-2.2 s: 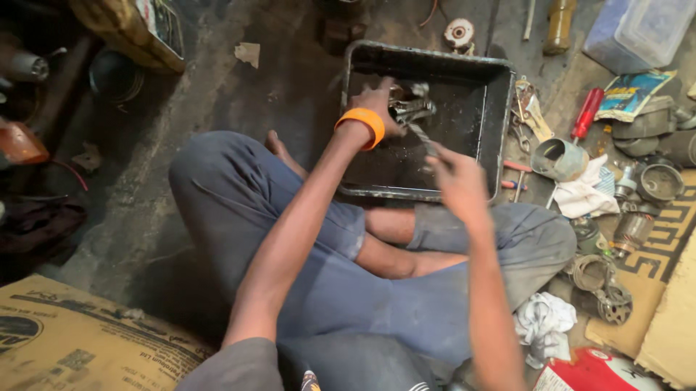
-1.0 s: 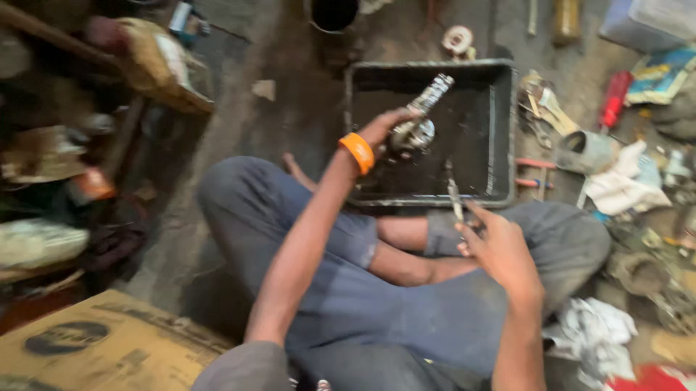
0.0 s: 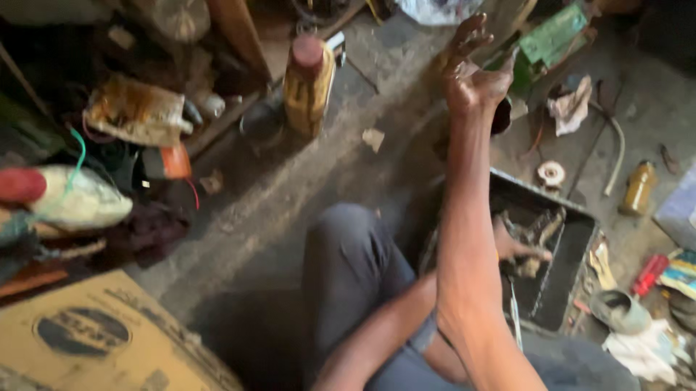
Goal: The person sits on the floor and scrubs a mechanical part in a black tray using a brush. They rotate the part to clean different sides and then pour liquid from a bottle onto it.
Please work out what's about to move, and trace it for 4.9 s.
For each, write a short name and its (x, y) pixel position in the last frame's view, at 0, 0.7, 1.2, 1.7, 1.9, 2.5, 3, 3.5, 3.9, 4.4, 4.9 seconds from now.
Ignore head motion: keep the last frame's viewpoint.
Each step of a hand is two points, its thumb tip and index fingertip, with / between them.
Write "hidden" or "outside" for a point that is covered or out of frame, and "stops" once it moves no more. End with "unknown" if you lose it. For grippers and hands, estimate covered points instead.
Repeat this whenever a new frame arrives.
metal motor housing part: (533, 241) (501, 253) (525, 218) (522, 244) (522, 248) (536, 256) stops
large plastic bottle with blue cap: hidden (432, 53) outside outside outside outside outside outside outside outside outside
left hand: (497, 257)/(487, 258) (497, 195)/(497, 203) (508, 205)/(510, 206) (533, 238)/(522, 236) (530, 244)/(522, 237) (536, 260)/(528, 244) (537, 253)/(534, 243) (529, 254)/(527, 238) (525, 255)/(524, 244) (523, 254)/(528, 243) (529, 259)/(540, 237)
right hand: (518, 32)/(484, 5) (455, 48)/(438, 34) outside outside outside outside outside outside outside outside (685, 383)/(682, 347)

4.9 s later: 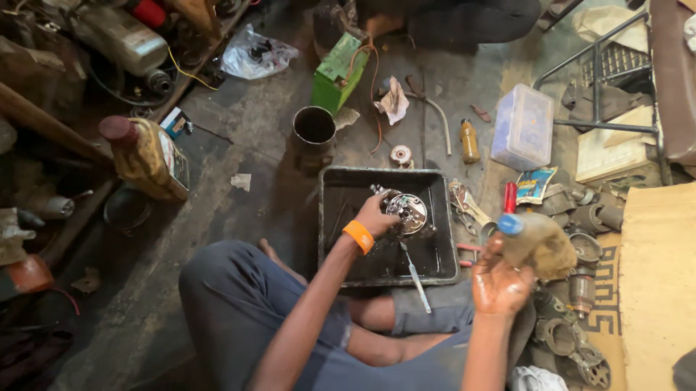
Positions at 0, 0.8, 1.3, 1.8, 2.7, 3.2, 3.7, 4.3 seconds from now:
metal motor housing part: (405, 213) (385, 218) (403, 218) stops
large plastic bottle with blue cap: (541, 245) (608, 276) (566, 257) (556, 249) (550, 254) (553, 246) (553, 261) (538, 258)
left hand: (400, 218)/(402, 197) (393, 206)/(385, 203) (393, 205)/(397, 204) (396, 213)/(406, 204) (394, 214)/(403, 203) (401, 215)/(402, 207) (403, 202)/(390, 203) (396, 196)/(399, 209)
right hand: (530, 257)/(519, 231) (575, 267)/(574, 241) (544, 267)/(583, 265) (545, 259)/(591, 261) (547, 263)/(595, 259) (565, 252)/(600, 251) (536, 270)/(536, 251) (521, 261)/(565, 252)

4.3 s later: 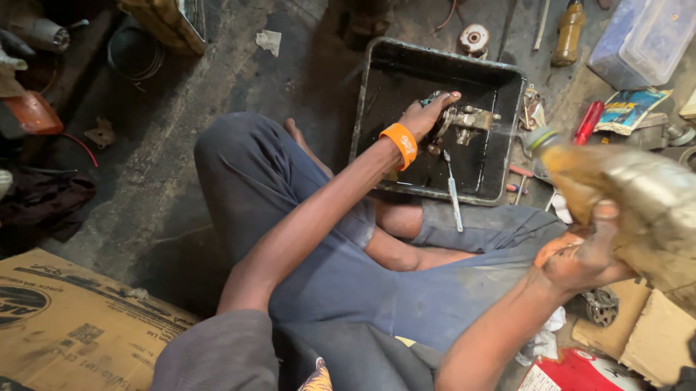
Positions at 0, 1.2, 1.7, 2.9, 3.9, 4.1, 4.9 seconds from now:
metal motor housing part: (457, 117) (461, 114) (460, 114) (463, 110) (462, 104) (461, 101) (466, 110)
large plastic bottle with blue cap: (631, 204) (644, 202) (648, 193) (639, 210) (645, 207) (653, 193) (660, 180)
left hand: (456, 91)/(451, 109) (472, 117)/(459, 114) (466, 113)/(462, 120) (443, 88)/(455, 99) (440, 82)/(451, 99) (441, 81)/(451, 102) (449, 88)/(454, 109)
right hand: (608, 205)/(668, 203) (633, 210)/(679, 228) (641, 208)/(662, 199) (620, 211)/(637, 199) (632, 210)/(685, 205) (642, 207)/(682, 210) (660, 198)/outside

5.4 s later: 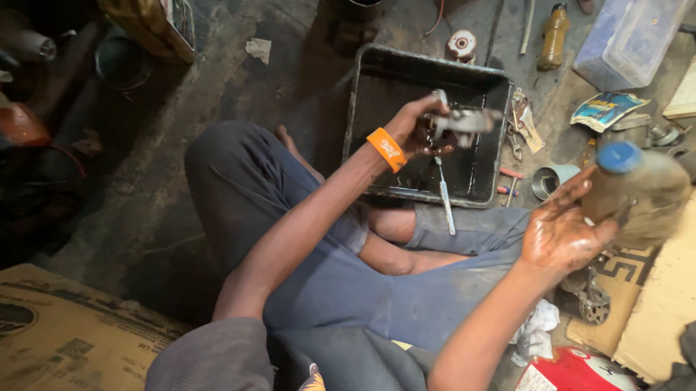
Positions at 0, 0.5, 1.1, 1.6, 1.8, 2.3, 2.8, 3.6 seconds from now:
metal motor housing part: (455, 123) (461, 125) (453, 135) (455, 135) (455, 131) (455, 135) (461, 130) (461, 136)
large plastic bottle with blue cap: (639, 193) (637, 224) (622, 204) (634, 217) (642, 212) (650, 243) (646, 216) (647, 187)
left hand: (443, 104)/(449, 111) (454, 125)/(457, 105) (445, 108)/(455, 111) (451, 112)/(453, 117) (448, 114)/(448, 119) (441, 108)/(446, 119) (447, 114)/(456, 118) (463, 106)/(470, 107)
right hand: (622, 220)/(606, 176) (618, 239)/(647, 220) (611, 219)/(668, 217) (623, 223)/(668, 222) (618, 235)/(622, 206) (599, 230)/(604, 209) (623, 231)/(665, 216) (653, 207)/outside

